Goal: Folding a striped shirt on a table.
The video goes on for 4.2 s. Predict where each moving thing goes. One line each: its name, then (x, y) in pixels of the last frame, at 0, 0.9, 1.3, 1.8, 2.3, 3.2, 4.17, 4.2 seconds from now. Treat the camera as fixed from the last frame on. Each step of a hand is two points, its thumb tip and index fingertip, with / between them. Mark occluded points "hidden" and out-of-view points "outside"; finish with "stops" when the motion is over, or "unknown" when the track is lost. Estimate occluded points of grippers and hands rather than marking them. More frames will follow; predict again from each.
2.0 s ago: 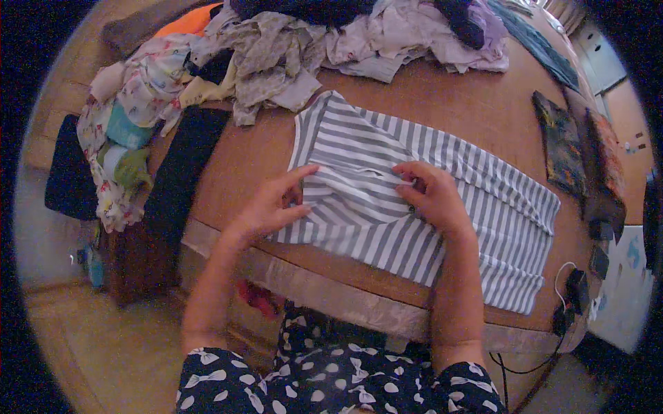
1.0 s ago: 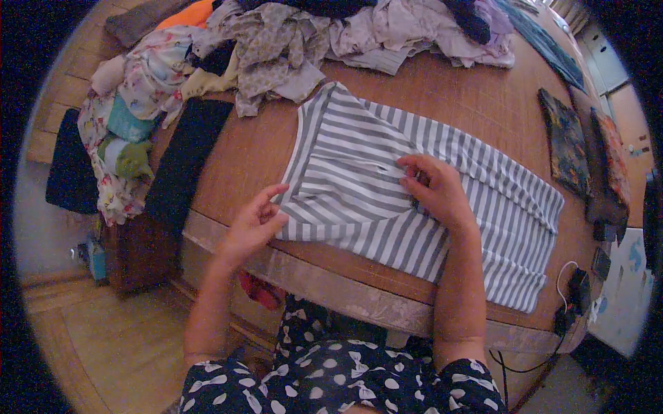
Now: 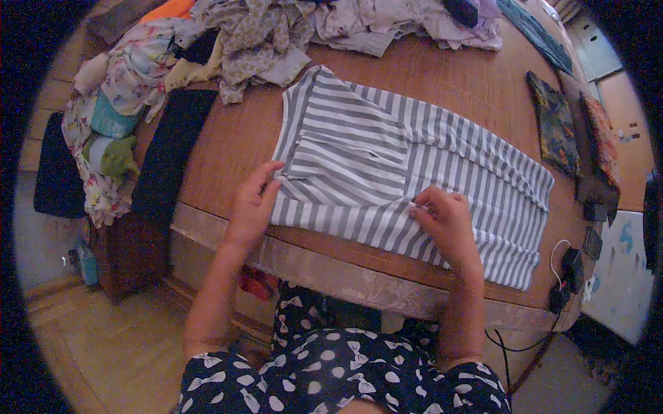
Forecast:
left hand: (278, 184)/(281, 165) (284, 191)/(282, 164) (287, 200)/(283, 170) (284, 198)/(275, 167) (294, 183)/(293, 160) (308, 152)/(317, 120) (356, 168)/(353, 128) (355, 168)/(351, 129)
right hand: (413, 210)/(421, 206) (355, 160)/(355, 141) (312, 152)/(299, 143) (314, 124)/(306, 115) (388, 170)/(398, 156) (394, 180)/(405, 176) (395, 161)/(401, 159) (397, 157)/(403, 156)

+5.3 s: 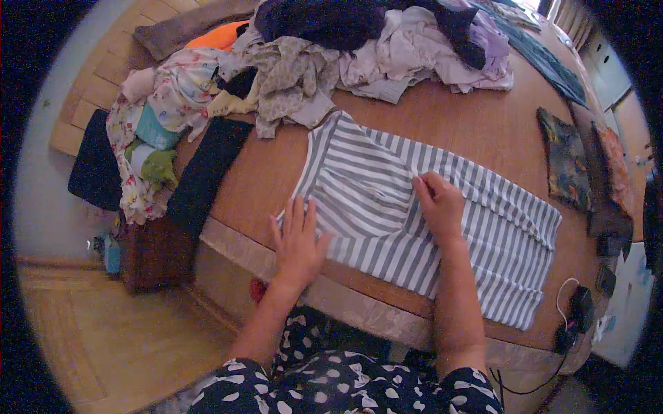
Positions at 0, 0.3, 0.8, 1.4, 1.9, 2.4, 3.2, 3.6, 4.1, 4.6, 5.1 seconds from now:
left hand: (326, 234)/(309, 202) (282, 225)/(276, 210) (285, 236)/(282, 225) (287, 230)/(287, 232) (282, 242)/(283, 248) (284, 241)/(283, 237) (290, 244)/(289, 229) (287, 235)/(286, 224) (308, 253)/(309, 240) (302, 255)/(303, 239) (287, 239)/(283, 224)
right hand: (417, 179)/(423, 184) (415, 179)/(419, 183) (416, 177)/(421, 182) (410, 182)/(414, 181) (410, 182)/(414, 180) (411, 182)/(415, 180) (411, 182)/(414, 179) (412, 181)/(415, 178) (411, 186)/(415, 181) (369, 280)/(366, 267) (370, 282)/(365, 273)

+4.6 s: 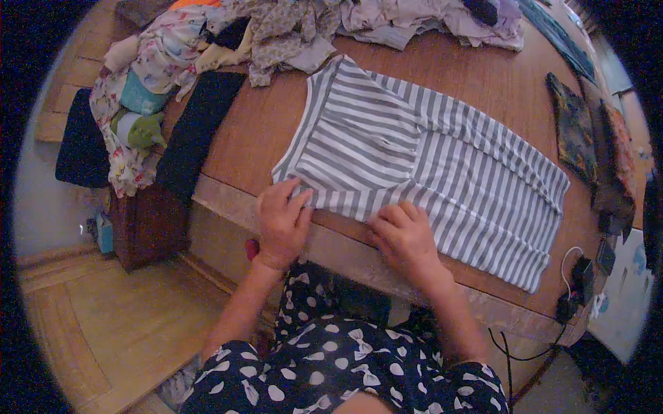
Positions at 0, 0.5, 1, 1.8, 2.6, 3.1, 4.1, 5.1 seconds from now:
gray and white striped shirt: (420, 169) (419, 169) (432, 169) (459, 186) (458, 182) (453, 185) (449, 183) (448, 179)
left hand: (302, 209)/(303, 192) (286, 193)/(280, 178) (386, 200)/(391, 159) (442, 208)/(455, 179) (475, 169)/(489, 155) (477, 154)/(487, 145) (375, 79)/(372, 68) (413, 86)/(419, 76)
right hand: (376, 235)/(373, 220) (377, 237)/(371, 228) (397, 224)/(408, 186) (548, 233)/(561, 225) (561, 200)/(566, 193) (562, 165)/(566, 167) (562, 170)/(561, 168) (534, 177)/(548, 162)

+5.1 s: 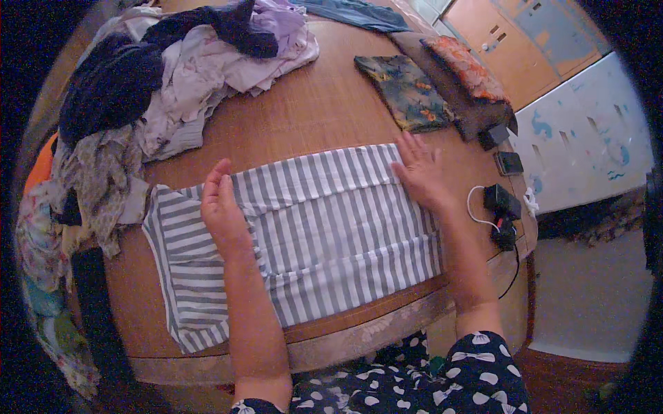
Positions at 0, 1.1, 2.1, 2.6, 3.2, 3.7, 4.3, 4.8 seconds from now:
gray and white striped shirt: (309, 236) (318, 234) (317, 236) (320, 235) (318, 234) (317, 237) (315, 233) (331, 238)
left hand: (225, 177)/(225, 162) (236, 176)/(235, 161) (235, 176)/(235, 162) (238, 177)/(237, 162) (238, 174)/(238, 161) (237, 175)/(237, 160) (287, 170)/(280, 152) (425, 161)/(434, 162)
right hand: (390, 165)/(397, 139) (417, 143)/(413, 132) (422, 146)/(426, 140) (364, 191)/(374, 157) (303, 321)/(292, 276) (444, 240)/(458, 221) (446, 252)/(459, 251) (438, 264)/(449, 260)

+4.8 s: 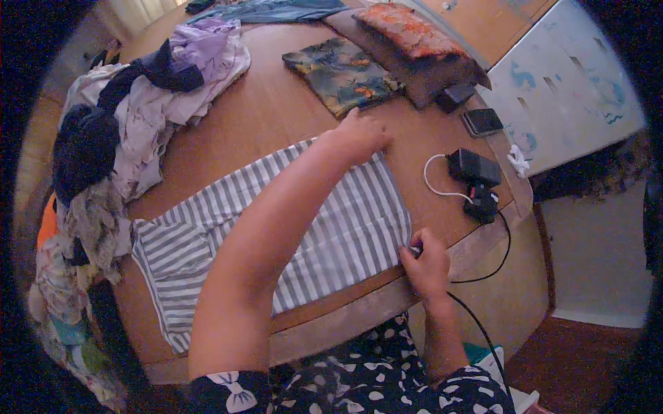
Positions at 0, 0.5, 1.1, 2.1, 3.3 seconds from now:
gray and white striped shirt: (285, 238) (268, 246) (247, 251) (243, 250) (232, 253)
left hand: (372, 141)/(384, 139) (327, 139)/(338, 136) (254, 176)/(264, 156) (234, 157)/(242, 152) (281, 196)/(260, 166)
right hand: (403, 248)/(415, 242) (380, 272)/(383, 248) (316, 300)/(301, 290) (306, 316)/(296, 309) (335, 245)/(340, 214)

